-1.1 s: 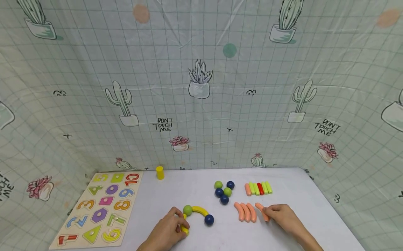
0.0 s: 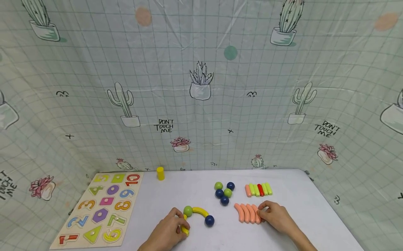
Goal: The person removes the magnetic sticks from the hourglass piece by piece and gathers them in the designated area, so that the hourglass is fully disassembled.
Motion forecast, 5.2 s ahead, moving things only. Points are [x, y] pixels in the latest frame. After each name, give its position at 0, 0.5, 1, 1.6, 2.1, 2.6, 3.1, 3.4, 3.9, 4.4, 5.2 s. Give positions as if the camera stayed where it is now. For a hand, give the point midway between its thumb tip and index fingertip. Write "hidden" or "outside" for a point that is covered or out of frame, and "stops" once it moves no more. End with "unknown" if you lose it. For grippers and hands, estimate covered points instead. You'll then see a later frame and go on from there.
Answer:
dark blue magnetic ball: [210, 220] [210, 220] [210, 220] [210, 220] [211, 221] [213, 225] [214, 223] [216, 215] [220, 194] [229, 191] [212, 194]
yellow curved magnetic stick: [184, 226] [183, 226] [184, 225] [185, 226] [186, 234] [184, 236] [183, 237] [183, 237] [182, 237] stops
green magnetic ball: [188, 211] [188, 211] [188, 211] [189, 211] [187, 216] [187, 218] [188, 218] [188, 218] [186, 217] stops
left hand: [190, 232] [191, 231] [193, 227] [194, 213] [197, 216] [196, 217] [197, 217] [197, 216] [196, 217] stops
right hand: [258, 210] [251, 204] [217, 216] [209, 219] [209, 220] [212, 225] [214, 223] [216, 215] [222, 193] [228, 191] [213, 193]

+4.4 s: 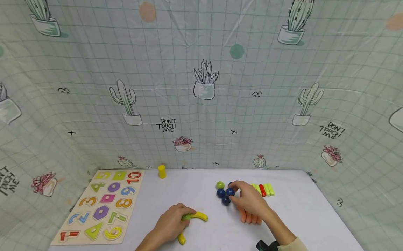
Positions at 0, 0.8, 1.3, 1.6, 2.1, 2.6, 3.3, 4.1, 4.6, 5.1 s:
dark blue magnetic ball: [230, 192] [214, 194] [216, 198] stops
yellow curved magnetic stick: [200, 215] [199, 217] [199, 217] [200, 216] [200, 215] [202, 219] [211, 220] [248, 207] [268, 213] [265, 213]
right hand: [230, 191] [215, 194] [217, 197] [218, 196] [216, 190] [204, 216] [212, 220] [247, 206] [268, 211] [264, 208]

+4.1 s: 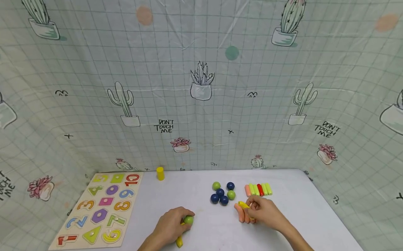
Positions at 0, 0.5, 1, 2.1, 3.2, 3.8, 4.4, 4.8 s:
yellow curved magnetic stick: [246, 207] [267, 214] [264, 214] stops
yellow curved magnetic stick: [179, 238] [180, 238] [180, 238] [183, 236] [192, 237] [191, 234] [201, 234] [209, 223]
right hand: [246, 207] [266, 212] [263, 209] [214, 223] [199, 219] [197, 235] [203, 235] [212, 225]

